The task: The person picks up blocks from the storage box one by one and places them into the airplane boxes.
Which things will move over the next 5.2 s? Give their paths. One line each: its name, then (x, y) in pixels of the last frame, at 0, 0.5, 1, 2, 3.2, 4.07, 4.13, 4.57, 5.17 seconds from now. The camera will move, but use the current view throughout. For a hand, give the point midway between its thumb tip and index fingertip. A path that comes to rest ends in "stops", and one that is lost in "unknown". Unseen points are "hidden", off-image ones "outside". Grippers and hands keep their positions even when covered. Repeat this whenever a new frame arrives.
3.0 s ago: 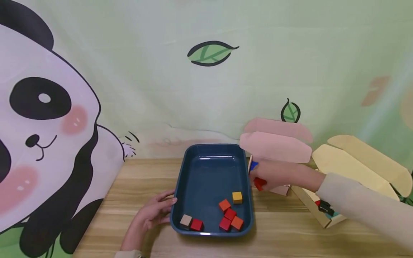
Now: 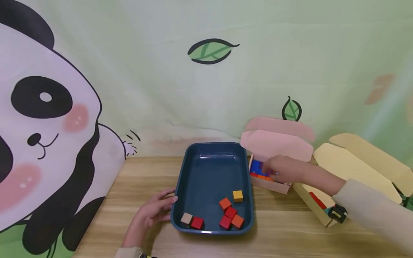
red cube block: (197, 224) (197, 224) (197, 222) (214, 200) (303, 177) (323, 195) (324, 196) (323, 201) (325, 201)
right hand: (260, 172) (219, 194) (198, 213) (209, 197) (292, 177) (315, 193) (315, 194) (314, 196) (302, 187)

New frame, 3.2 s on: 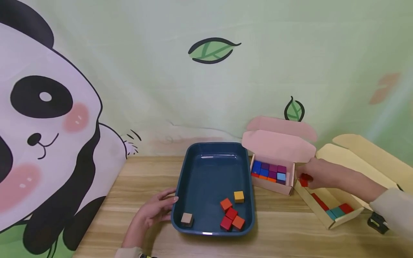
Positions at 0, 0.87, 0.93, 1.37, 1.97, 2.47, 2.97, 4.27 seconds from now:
red cube block: (305, 179) (326, 197) (327, 198) (326, 203) stops
right hand: (294, 178) (317, 195) (317, 196) (316, 198) (304, 189) (244, 192) (221, 219) (220, 217)

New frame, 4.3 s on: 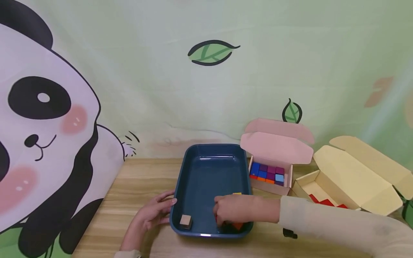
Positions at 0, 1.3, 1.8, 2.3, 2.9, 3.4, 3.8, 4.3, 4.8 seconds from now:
red cube block: (225, 224) (278, 186) (298, 180) (313, 181) (316, 190) (316, 195) stops
right hand: (219, 218) (269, 186) (287, 180) (302, 180) (306, 189) (307, 192) (305, 193) (285, 177) (239, 193)

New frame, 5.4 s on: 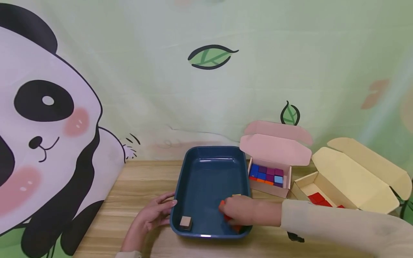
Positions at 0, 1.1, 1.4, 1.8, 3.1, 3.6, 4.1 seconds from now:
red cube block: (228, 216) (226, 212) (232, 205) (246, 195) (321, 186) (326, 194) (331, 202)
right hand: (224, 212) (221, 205) (227, 201) (239, 192) (310, 184) unknown

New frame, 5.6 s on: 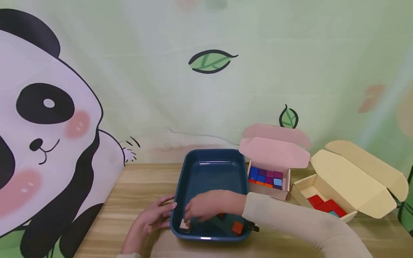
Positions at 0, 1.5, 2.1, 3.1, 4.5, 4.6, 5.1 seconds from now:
plain wooden cube block: (185, 225) (214, 203) (244, 188) (270, 183) (304, 191) stops
right hand: (191, 215) (210, 201) (238, 183) (264, 178) (293, 187) (292, 188) (289, 184)

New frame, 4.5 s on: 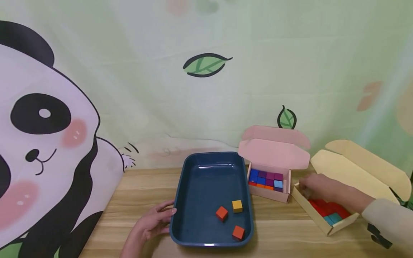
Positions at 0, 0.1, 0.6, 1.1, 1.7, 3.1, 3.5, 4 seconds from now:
yellow cube block: (237, 206) (237, 206) (237, 206) (237, 206) (237, 206) (232, 202) (226, 184) (245, 178)
right hand: (294, 189) (292, 190) (290, 185) (240, 186) (228, 201) (226, 196) (222, 183) (239, 175)

